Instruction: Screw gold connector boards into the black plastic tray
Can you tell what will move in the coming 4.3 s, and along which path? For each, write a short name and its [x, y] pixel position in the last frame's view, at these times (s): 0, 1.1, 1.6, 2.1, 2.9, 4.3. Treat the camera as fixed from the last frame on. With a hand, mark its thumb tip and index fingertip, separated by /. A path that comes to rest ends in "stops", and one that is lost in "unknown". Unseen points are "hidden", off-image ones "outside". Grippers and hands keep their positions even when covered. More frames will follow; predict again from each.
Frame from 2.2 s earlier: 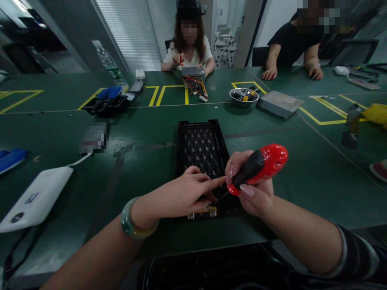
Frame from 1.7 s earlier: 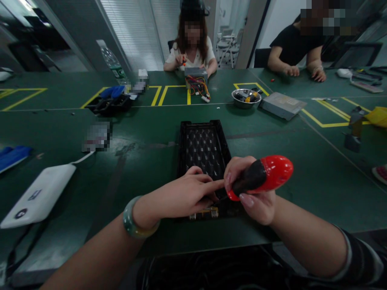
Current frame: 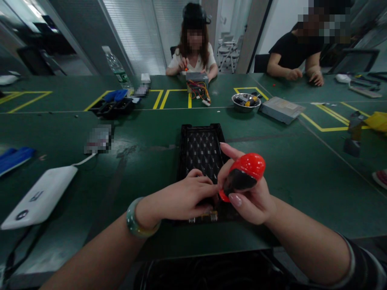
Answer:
red and black screwdriver: [238, 180] [237, 178] [273, 154] [243, 154] [247, 150] [274, 168]
left hand: [215, 209]/[220, 205] [216, 210]/[217, 207] [214, 211]/[234, 180] [195, 168]/[203, 159] [211, 190]/[212, 175] [220, 210]/[225, 207]
right hand: [223, 202]/[222, 149] [217, 203]/[221, 176] [296, 140]/[269, 136] [239, 151]/[238, 143] [247, 142]/[243, 141] [283, 160]/[264, 158]

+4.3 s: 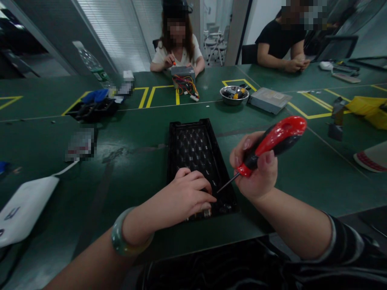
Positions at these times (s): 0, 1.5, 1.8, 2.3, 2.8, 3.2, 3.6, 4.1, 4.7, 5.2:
red and black screwdriver: [257, 159] [240, 176] [235, 172] [234, 168] [234, 165] [232, 169] [245, 162] [252, 151] [218, 142] [197, 151]
left hand: [212, 205]/[218, 202] [214, 209]/[215, 205] [215, 208]/[214, 206] [214, 208]/[215, 205] [215, 208]/[214, 204] [215, 209]/[215, 205] [216, 210]/[215, 204] [218, 215]/[217, 203] [191, 159]/[198, 160] [188, 157]/[193, 149]
right hand: [265, 150]/[248, 150] [242, 193]/[221, 173] [229, 197]/[223, 144] unknown

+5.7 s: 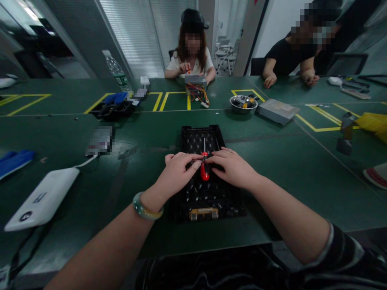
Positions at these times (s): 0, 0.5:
left hand: [199, 162]/[203, 158] [182, 149]/[181, 140]
right hand: [213, 167]/[205, 162] [224, 156]/[226, 159]

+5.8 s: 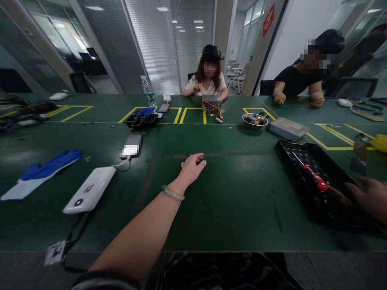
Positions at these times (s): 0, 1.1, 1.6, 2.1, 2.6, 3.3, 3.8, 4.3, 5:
red and black screwdriver: hidden [237, 171] [207, 166] [212, 170] stops
black plastic tray: hidden [252, 181] [218, 176] stops
gold connector board: hidden [257, 193] [221, 185] [222, 186] [222, 186] [222, 186] [221, 183] [219, 170] [214, 212]
left hand: [205, 161]/[204, 155] [198, 151]/[202, 149] unknown

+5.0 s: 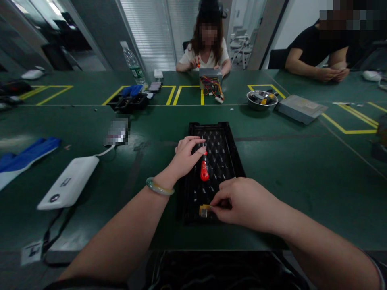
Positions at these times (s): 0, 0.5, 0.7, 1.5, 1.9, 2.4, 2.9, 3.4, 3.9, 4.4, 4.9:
red and black screwdriver: [204, 161] [204, 161] [204, 161] [204, 161] [204, 161] [208, 162] [239, 156] [243, 148] stops
gold connector board: [207, 209] [204, 215] [205, 216] [206, 215] [213, 216] stops
left hand: [203, 149]/[205, 142] [204, 149]/[205, 144] [204, 150]/[206, 144] [204, 151]/[205, 144] [199, 143]/[204, 140] [201, 144]/[203, 139] [215, 176]/[216, 174] [224, 211]/[220, 210] [222, 213]/[226, 216] [216, 212]/[222, 217] [217, 211]/[222, 215]
right hand: [216, 209]/[212, 210] [212, 213]/[210, 217] [212, 211]/[211, 213] [214, 209]/[213, 211] [216, 168]/[202, 159] [216, 167]/[204, 164] [225, 161]/[232, 149] [238, 144]/[243, 143] [236, 143]/[242, 143] stops

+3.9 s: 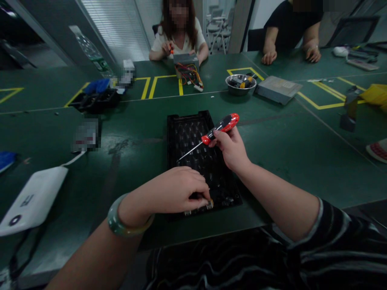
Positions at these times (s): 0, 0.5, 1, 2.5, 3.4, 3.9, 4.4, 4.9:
red and black screwdriver: [213, 135] [212, 135] [211, 135] [223, 143] [204, 153] [202, 155] [203, 155] [206, 159]
left hand: [206, 202]/[210, 204] [200, 202]/[207, 206] [201, 201]/[206, 204] [189, 147]/[189, 150] [184, 141]/[186, 148] [186, 142]/[188, 148] [185, 143]/[188, 147] [190, 156]/[188, 159]
right hand: [213, 130]/[220, 130] [212, 131]/[219, 130] [211, 131]/[218, 130] [220, 138]/[221, 129] [202, 143]/[204, 142] [199, 145]/[202, 145] [199, 145]/[202, 144] [202, 158]/[201, 148]

